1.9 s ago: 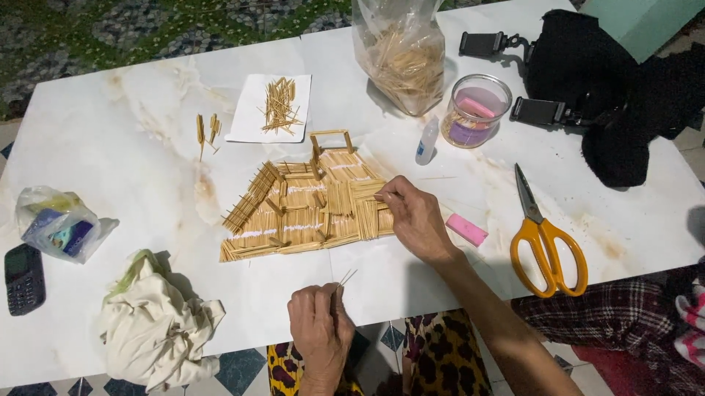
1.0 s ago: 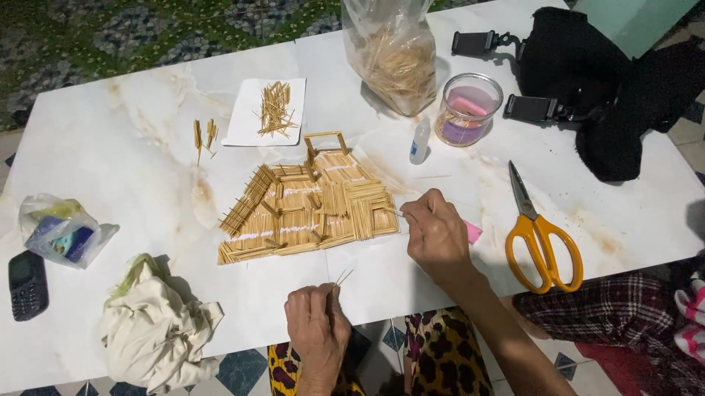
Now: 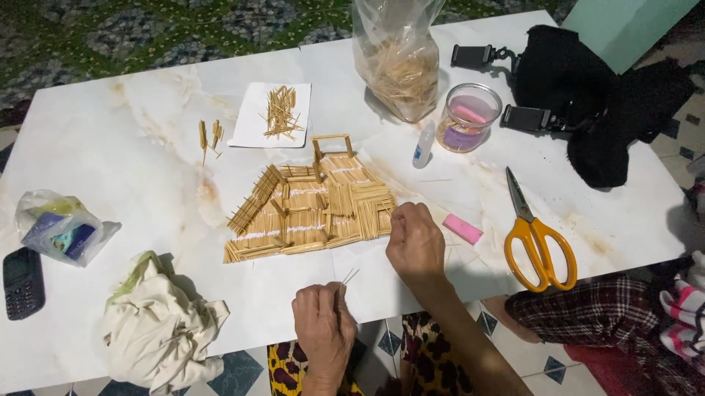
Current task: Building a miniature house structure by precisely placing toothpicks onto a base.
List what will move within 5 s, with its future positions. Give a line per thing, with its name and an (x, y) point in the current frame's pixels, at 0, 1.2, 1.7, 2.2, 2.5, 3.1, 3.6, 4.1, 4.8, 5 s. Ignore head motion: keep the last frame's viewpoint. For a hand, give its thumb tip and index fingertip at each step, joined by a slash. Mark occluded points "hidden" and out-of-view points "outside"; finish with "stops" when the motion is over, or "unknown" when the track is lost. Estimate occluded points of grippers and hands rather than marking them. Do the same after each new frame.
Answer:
pair of thin toothpicks: (349, 277) (388, 291) (415, 209) (391, 208) (393, 207) (391, 204) hidden hidden hidden hidden
left hand: (340, 292)/(339, 286) (386, 298)/(386, 295) (360, 290)/(358, 275) (357, 288)/(354, 274) stops
right hand: (401, 224)/(395, 219) (392, 287)/(388, 289) (420, 212)/(416, 207) (399, 209)/(396, 205) (401, 209)/(397, 204) (399, 209)/(394, 205) (408, 191)/(404, 188) (406, 204)/(391, 192) (405, 211)/(385, 199) (405, 211)/(386, 200)

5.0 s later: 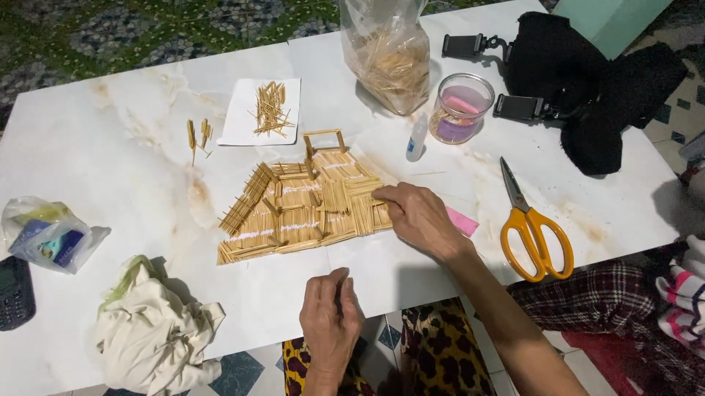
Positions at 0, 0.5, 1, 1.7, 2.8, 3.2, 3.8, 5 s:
single toothpick: hidden hidden hidden hidden (372, 235) (370, 234) (383, 200) (378, 200)
right hand: (398, 206)/(378, 196) (399, 212)/(387, 207) (399, 214)/(383, 211) (403, 209)/(391, 198) (390, 247)/(378, 239) (390, 247)/(377, 238) (387, 206)/(386, 200) (383, 204)/(380, 199)

